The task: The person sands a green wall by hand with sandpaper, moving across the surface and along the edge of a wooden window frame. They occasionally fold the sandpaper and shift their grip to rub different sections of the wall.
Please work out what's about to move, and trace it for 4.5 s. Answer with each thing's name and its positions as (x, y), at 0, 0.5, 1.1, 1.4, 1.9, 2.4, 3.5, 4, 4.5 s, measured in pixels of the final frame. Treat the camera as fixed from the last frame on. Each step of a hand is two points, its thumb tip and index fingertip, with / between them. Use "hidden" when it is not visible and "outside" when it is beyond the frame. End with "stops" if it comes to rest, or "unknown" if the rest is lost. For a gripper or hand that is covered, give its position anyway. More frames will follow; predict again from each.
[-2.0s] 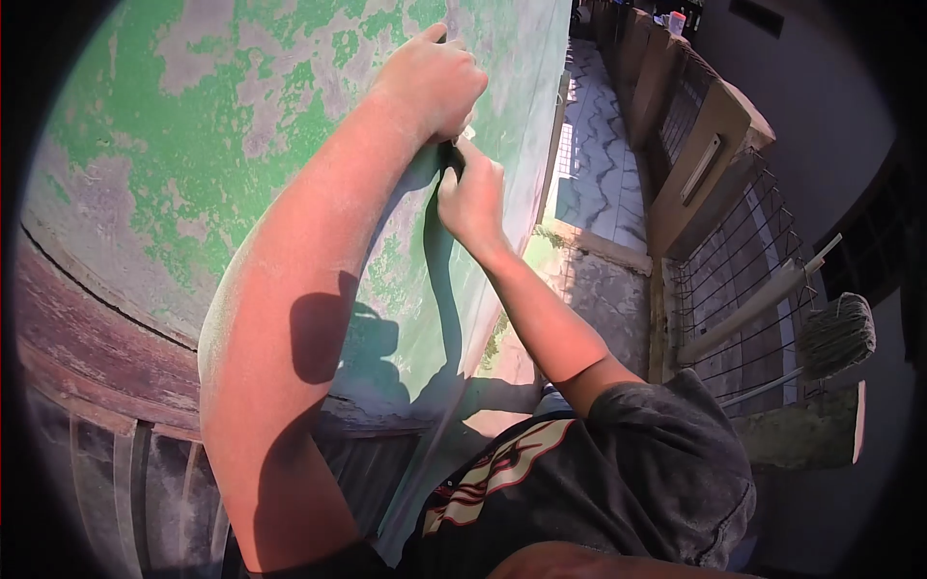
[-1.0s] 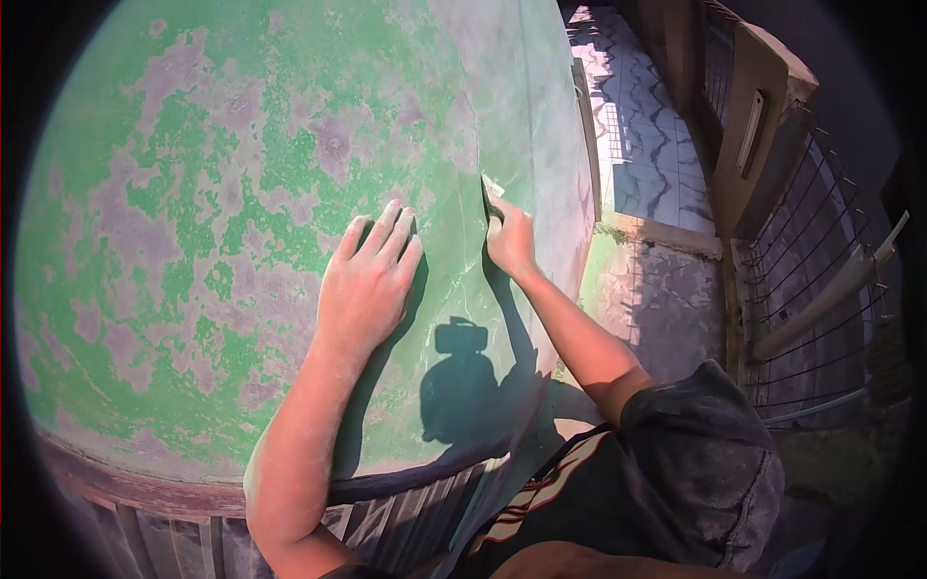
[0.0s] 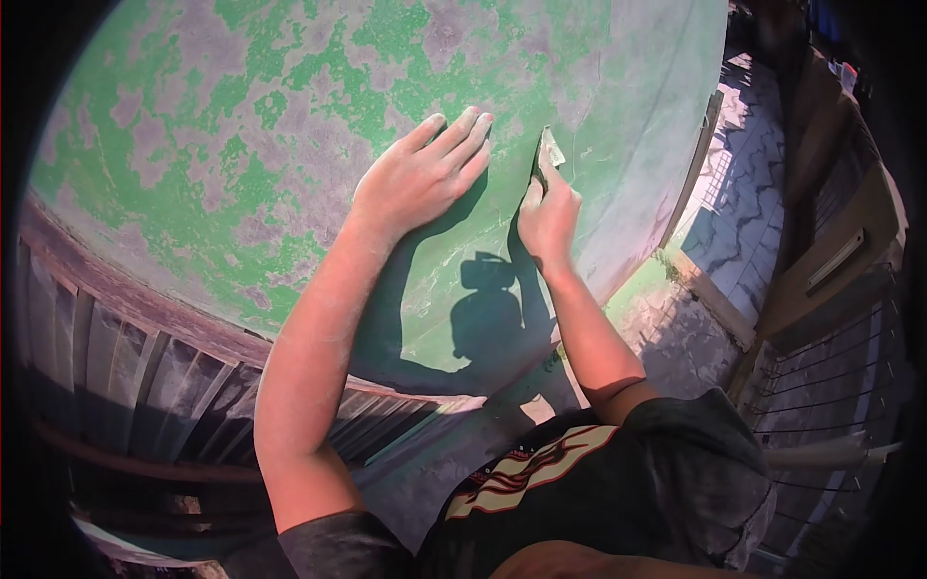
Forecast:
folded piece of sandpaper: (550, 149) (534, 159) (525, 194) (569, 169) (558, 218) (529, 234) (526, 240) (497, 275) (477, 268)
left hand: (457, 166)/(478, 138) (384, 232)/(374, 190) (367, 265)/(338, 236) (371, 271)/(343, 243) (370, 298)/(323, 273) (368, 310)/(338, 288) (365, 315)/(342, 296) (331, 256)/(312, 238) (332, 259)/(314, 247)
right hand: (538, 189)/(544, 141) (522, 202)/(524, 156) (516, 235)/(522, 193) (553, 202)/(560, 169) (554, 239)/(558, 206) (518, 238)/(529, 208) (519, 237)/(522, 231) (483, 249)/(480, 232) (457, 260)/(458, 259)

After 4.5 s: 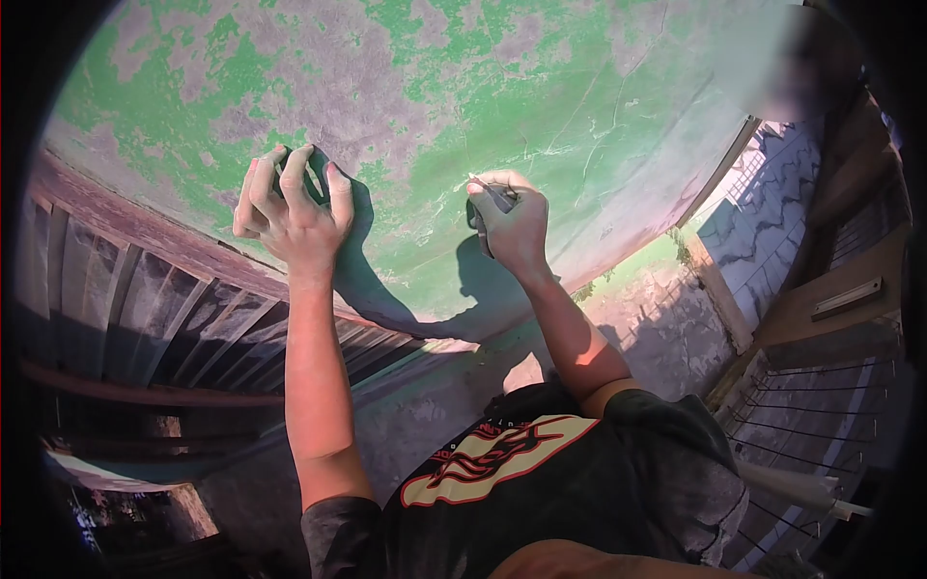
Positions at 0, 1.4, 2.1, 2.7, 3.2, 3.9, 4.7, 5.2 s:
folded piece of sandpaper: (492, 200) (502, 195) (497, 160) (460, 188) (460, 184) (519, 147) (461, 171) (428, 189)
left hand: (327, 167)/(308, 150) (327, 168)/(313, 154) (326, 169)/(312, 155) (321, 173)/(295, 159) (328, 180)/(290, 146) (316, 225)/(279, 200) (315, 231)/(280, 209) unknown
right hand: (471, 187)/(473, 186) (497, 198)/(489, 182) (474, 167)/(517, 164) (444, 197)/(487, 183) (446, 189)/(486, 177) (485, 166)/(546, 84) (430, 200)/(464, 103) (406, 220)/(418, 125)

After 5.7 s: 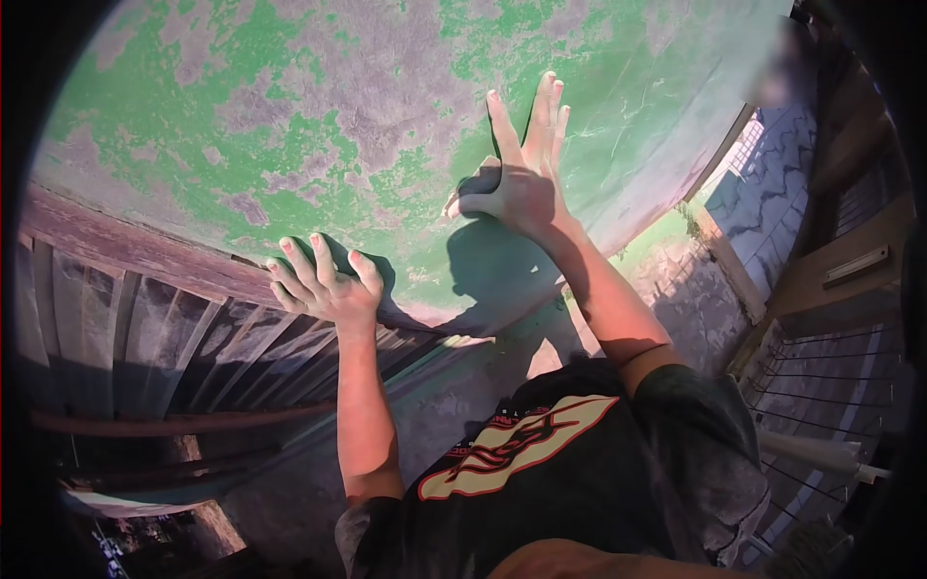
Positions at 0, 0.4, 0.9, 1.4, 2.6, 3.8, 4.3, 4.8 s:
folded piece of sandpaper: (475, 184) (585, 131) (457, 237) (510, 162) (562, 151) (482, 118) (611, 80) (619, 99)
left hand: (349, 250)/(312, 231) (353, 254)/(320, 236) (348, 257)/(311, 243) (367, 238)/(320, 222) (368, 206)/(312, 188) (329, 230)/(289, 203) (327, 212)/(285, 180) (330, 215)/(296, 181)
right hand: (444, 205)/(492, 93) (547, 148)/(628, 63) (452, 264)/(416, 213) (471, 195)/(519, 81) (528, 166)/(614, 88) (434, 149)/(524, 19) (578, 73)/(659, 51) (592, 87)/(659, 71)

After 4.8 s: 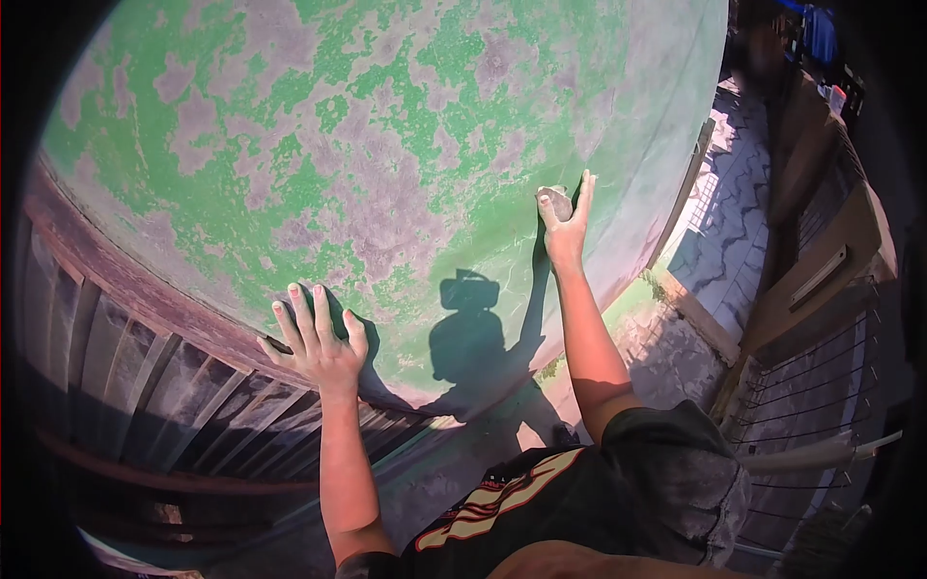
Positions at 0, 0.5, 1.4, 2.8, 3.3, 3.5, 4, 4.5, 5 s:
folded piece of sandpaper: (558, 203) (506, 249) (479, 237) (335, 116) (320, 112) (346, 149) (346, 158) (344, 221) (410, 266)
left hand: (340, 311)/(316, 284) (344, 312)/(322, 284) (346, 318)/(325, 284) (215, 282)/(183, 236) unknown
right hand: (535, 197)/(590, 170) (482, 256)/(538, 192) (451, 240)/(521, 179) (288, 146)/(383, 27) (283, 151)/(371, 3) (298, 190)/(391, 48) (297, 184)/(392, 54) (304, 247)/(368, 130) (384, 284)/(444, 198)

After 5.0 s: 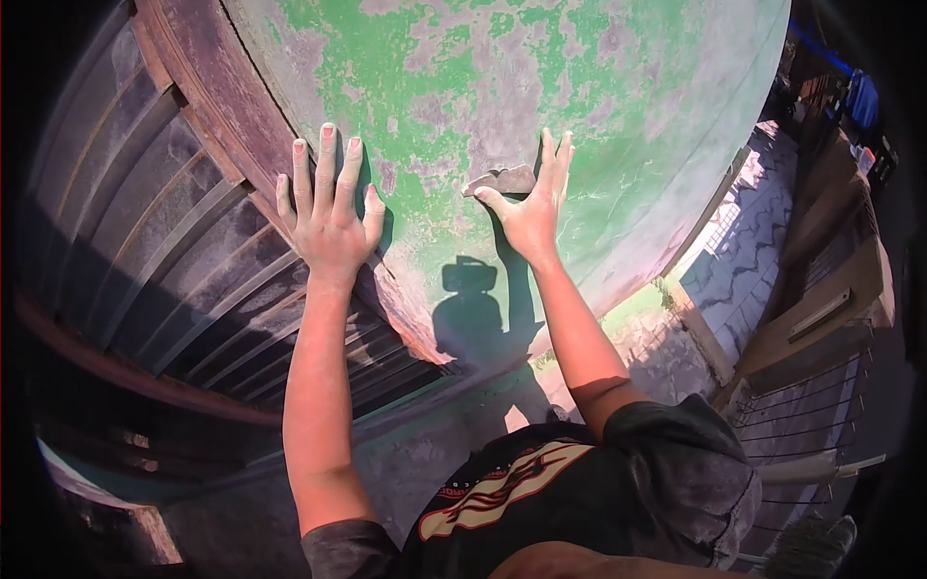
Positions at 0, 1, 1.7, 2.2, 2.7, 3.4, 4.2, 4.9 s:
folded piece of sandpaper: (504, 181) (530, 249) (592, 227) (625, 209) (645, 193) (627, 199) (621, 202) (660, 179)
left hand: (364, 186)/(356, 137) (392, 233)/(388, 200) (519, 182)/(562, 143) (568, 176)/(609, 144) (589, 176)/(617, 156) (600, 186)/(613, 168) (597, 174)/(612, 153) (592, 183)/(608, 164)
right hand: (473, 193)/(549, 130) (552, 236)/(543, 245) (603, 220)/(587, 226) (632, 202)/(617, 208) (649, 186)/(635, 194) (633, 190)/(620, 202) (632, 190)/(620, 200) (664, 169)/(649, 177)

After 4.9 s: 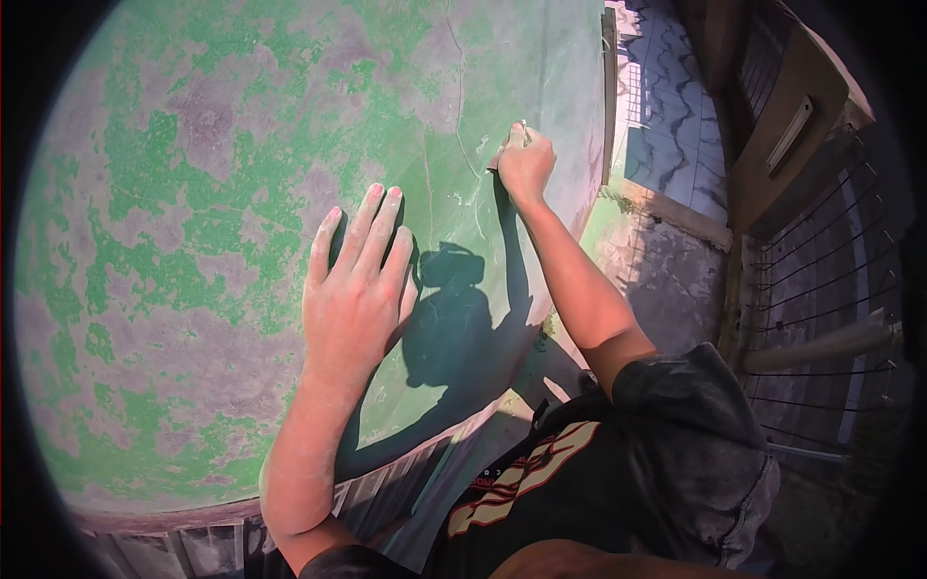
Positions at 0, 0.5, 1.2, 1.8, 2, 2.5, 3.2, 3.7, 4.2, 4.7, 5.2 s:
folded piece of sandpaper: (516, 142) (518, 138) (466, 217) (472, 213) (474, 189) (464, 163) (443, 269) (469, 306) (444, 322) (450, 317) (429, 225)
left hand: (400, 279)/(399, 239) (400, 274)/(414, 220) (409, 283)/(418, 234) (398, 291)/(406, 249) (369, 288)/(363, 237) (298, 398)/(279, 348) (285, 437)/(259, 404) (282, 430)/(262, 408) (282, 428)/(267, 412) (285, 411)/(271, 404) (279, 419)/(272, 416)
right hand: (512, 125)/(501, 149) (513, 126)/(508, 149) (470, 187)/(467, 209) (465, 197)/(463, 221) (492, 149)/(482, 176) (467, 145)/(454, 168) (432, 241)/(448, 178) (440, 274)/(437, 190) (412, 299)/(422, 260) (413, 282)/(425, 257) (417, 212)/(424, 218)

